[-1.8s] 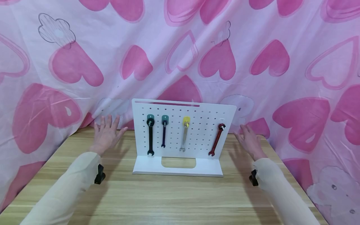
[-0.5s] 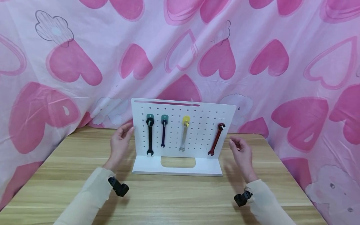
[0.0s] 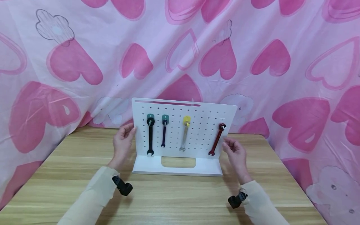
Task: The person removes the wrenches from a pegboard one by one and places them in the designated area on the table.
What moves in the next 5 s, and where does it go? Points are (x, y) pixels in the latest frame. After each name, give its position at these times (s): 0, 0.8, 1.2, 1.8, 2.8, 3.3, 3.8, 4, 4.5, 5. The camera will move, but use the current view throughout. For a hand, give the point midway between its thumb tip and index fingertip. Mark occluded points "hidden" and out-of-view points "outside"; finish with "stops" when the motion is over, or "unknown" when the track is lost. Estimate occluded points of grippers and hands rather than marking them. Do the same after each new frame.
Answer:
right hand: (226, 142) (221, 141) (221, 142) (218, 142) (217, 142) (217, 142) (217, 143) (217, 143) (218, 144) (219, 147)

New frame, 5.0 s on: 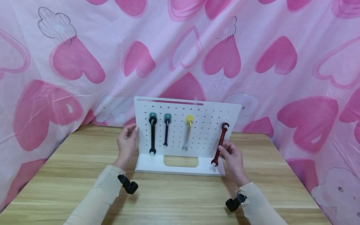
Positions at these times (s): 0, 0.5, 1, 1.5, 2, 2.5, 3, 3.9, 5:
red wrench: (220, 144) (221, 146) (222, 150) (223, 149) (228, 148) (235, 150) (244, 153) (254, 158) (260, 164)
right hand: (222, 146) (222, 149) (223, 151) (224, 152) (229, 150) (238, 152) (246, 154) (257, 158) (261, 164)

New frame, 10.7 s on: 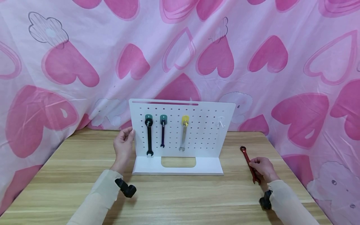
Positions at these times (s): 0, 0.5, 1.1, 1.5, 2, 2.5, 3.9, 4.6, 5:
right hand: (253, 166) (253, 166) (254, 166) (254, 161) (245, 153) (229, 148) (199, 144) (192, 142) (189, 141)

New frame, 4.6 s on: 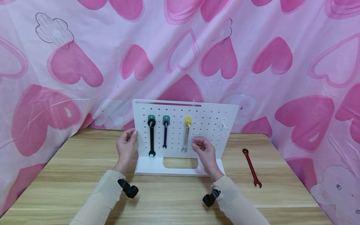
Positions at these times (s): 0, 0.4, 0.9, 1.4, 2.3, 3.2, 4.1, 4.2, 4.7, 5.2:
right hand: (194, 143) (191, 142) (190, 141) (188, 141) (186, 142) (184, 142) (184, 144) stops

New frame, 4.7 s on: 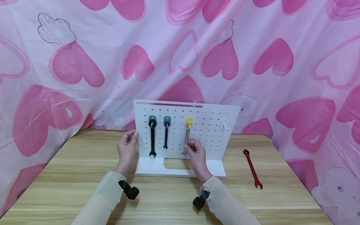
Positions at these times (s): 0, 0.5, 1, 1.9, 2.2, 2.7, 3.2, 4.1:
silver wrench: (187, 140) (187, 142) (186, 143) (187, 146) (187, 147) (188, 149) stops
right hand: (186, 145) (186, 146) (186, 148) (187, 152) (187, 152) (188, 154) stops

